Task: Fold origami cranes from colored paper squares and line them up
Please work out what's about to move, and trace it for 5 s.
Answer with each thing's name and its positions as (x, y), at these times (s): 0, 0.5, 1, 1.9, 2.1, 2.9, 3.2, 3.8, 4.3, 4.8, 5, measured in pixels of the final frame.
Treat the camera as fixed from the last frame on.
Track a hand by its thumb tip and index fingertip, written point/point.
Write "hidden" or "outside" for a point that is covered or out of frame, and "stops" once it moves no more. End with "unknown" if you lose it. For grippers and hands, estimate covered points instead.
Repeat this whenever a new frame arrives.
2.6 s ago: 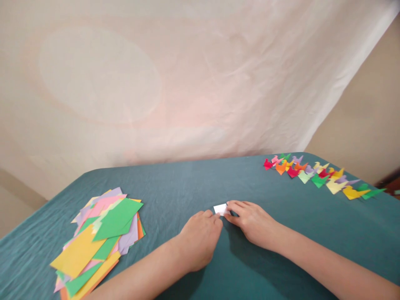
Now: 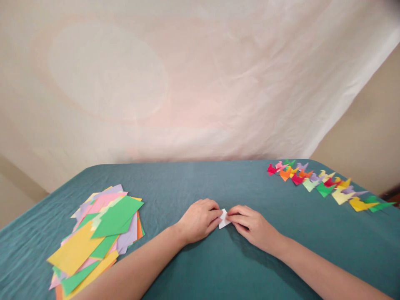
left hand: (221, 219)/(224, 217) (220, 219)/(224, 216) (219, 218)/(227, 218) (224, 222)/(226, 219) (223, 221)/(227, 218) (227, 244)/(230, 221) stops
right hand: (235, 221)/(225, 222) (235, 224)/(228, 222) (233, 223)/(228, 224) (232, 215)/(231, 220) (232, 214)/(232, 219) (231, 213)/(232, 218) (231, 213)/(232, 217) (231, 213)/(232, 216) (233, 212)/(231, 213) (237, 223)/(227, 218) (238, 223)/(227, 218)

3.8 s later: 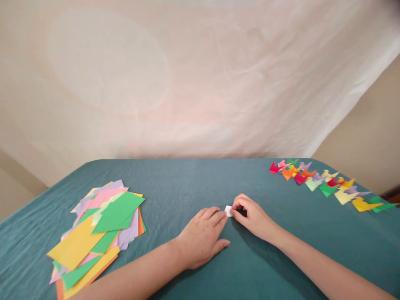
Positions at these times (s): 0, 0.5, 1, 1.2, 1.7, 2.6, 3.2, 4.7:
right hand: (234, 210)/(234, 213) (236, 210)/(233, 211) (240, 221)/(229, 215) (241, 221)/(229, 215) (241, 221)/(230, 216) (241, 221)/(231, 215) (241, 225)/(228, 217) (248, 218)/(235, 218)

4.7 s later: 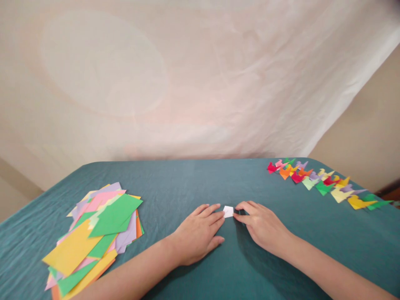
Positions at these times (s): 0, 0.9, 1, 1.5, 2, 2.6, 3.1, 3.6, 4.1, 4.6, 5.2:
small white folded origami paper: (228, 212) (225, 212) (225, 212) (225, 213) (226, 212) (227, 212) (228, 212) (226, 214) (229, 214) (230, 211) (237, 209)
left hand: (225, 241)/(229, 222) (225, 239)/(226, 223) (224, 238)/(225, 225) (220, 231)/(225, 216) (224, 235)/(227, 218) (222, 233)/(225, 220) (221, 233)/(225, 220) (221, 231)/(225, 220) (221, 230)/(222, 225) (230, 217)/(226, 208) (236, 213)/(231, 215)
right hand: (246, 218)/(233, 218) (236, 219)/(225, 215) (236, 220)/(225, 215) (234, 220)/(225, 216) (234, 219)/(225, 216) (239, 216)/(228, 213) (246, 213)/(229, 205) (238, 218)/(224, 210) (239, 214)/(228, 208) (235, 216)/(231, 211) (239, 211)/(237, 214)

